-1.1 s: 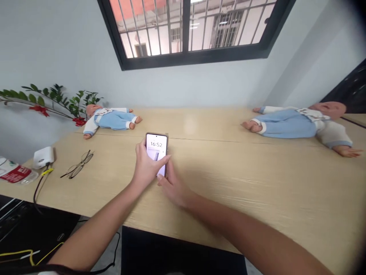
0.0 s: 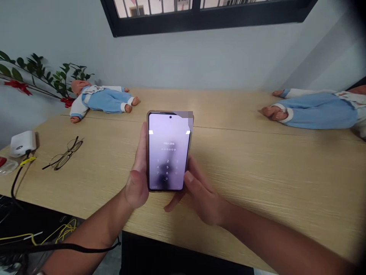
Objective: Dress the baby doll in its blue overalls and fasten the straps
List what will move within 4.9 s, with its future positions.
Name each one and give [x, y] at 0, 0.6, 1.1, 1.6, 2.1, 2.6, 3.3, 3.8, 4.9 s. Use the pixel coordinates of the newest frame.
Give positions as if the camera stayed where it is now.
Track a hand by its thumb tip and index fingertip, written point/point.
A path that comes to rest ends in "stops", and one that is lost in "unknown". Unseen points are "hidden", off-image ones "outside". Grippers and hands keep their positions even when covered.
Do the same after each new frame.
right hand: [182, 172]/[170, 151] [177, 175]/[169, 156] [171, 170]/[170, 155] [174, 168]/[171, 153] [175, 171]/[172, 153] [177, 173]/[172, 154] [173, 176]/[171, 154] [177, 177]/[173, 150] [182, 176]/[193, 133]

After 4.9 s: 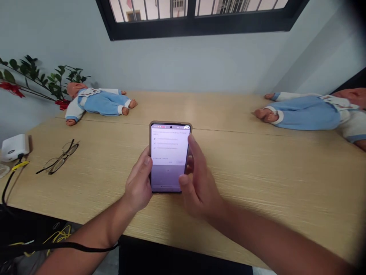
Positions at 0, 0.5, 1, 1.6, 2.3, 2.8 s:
right hand: [179, 177]/[190, 136] [181, 168]/[191, 130] [185, 160]/[195, 128] [186, 153]/[179, 146] [179, 158]/[170, 155] unknown

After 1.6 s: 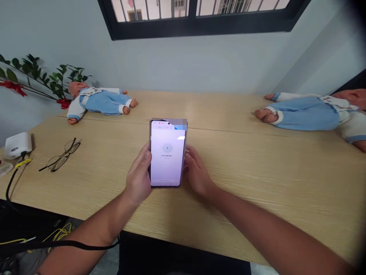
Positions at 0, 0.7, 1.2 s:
right hand: [185, 152]/[178, 145] [178, 157]/[170, 153] unknown

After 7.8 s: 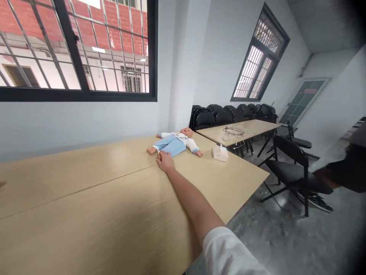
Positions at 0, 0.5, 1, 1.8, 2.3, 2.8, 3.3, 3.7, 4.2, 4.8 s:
baby doll in white top: [177, 143] [169, 158] [142, 199] [138, 212] [138, 213] [126, 220] [125, 218] [121, 219] [121, 220] [127, 214]
blue doll overalls: [172, 146] [163, 162] [138, 209] [144, 228] [152, 231] [147, 237] [129, 242] [126, 240] [129, 237] [130, 239]
right hand: [157, 159]/[158, 152] [153, 194]/[151, 185] outside outside/[157, 270] [123, 184]/[122, 185] [118, 187]/[117, 184] [123, 173]/[124, 170] [121, 174]/[121, 173] [148, 179]/[141, 178] [149, 182]/[150, 186]

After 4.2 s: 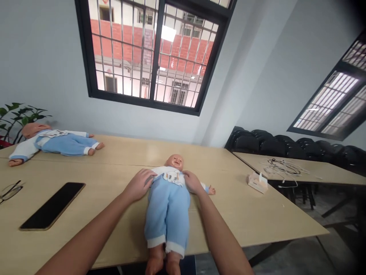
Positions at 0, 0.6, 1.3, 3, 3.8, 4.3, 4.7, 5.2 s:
baby doll in white top: [170, 191] [173, 189] [164, 184] [157, 175] [152, 178] stops
blue doll overalls: [168, 208] [167, 210] [163, 201] hidden [290, 269] [214, 250] [178, 152] [160, 209]
left hand: [153, 179]/[158, 177] [187, 175]/[184, 180] [168, 168]/[166, 169] [163, 165]/[162, 162] outside [162, 201]/[168, 196] [145, 141]/[144, 132] [144, 203]/[152, 197]
right hand: [186, 176]/[180, 174] [186, 178]/[187, 182] [188, 178]/[191, 182] unknown

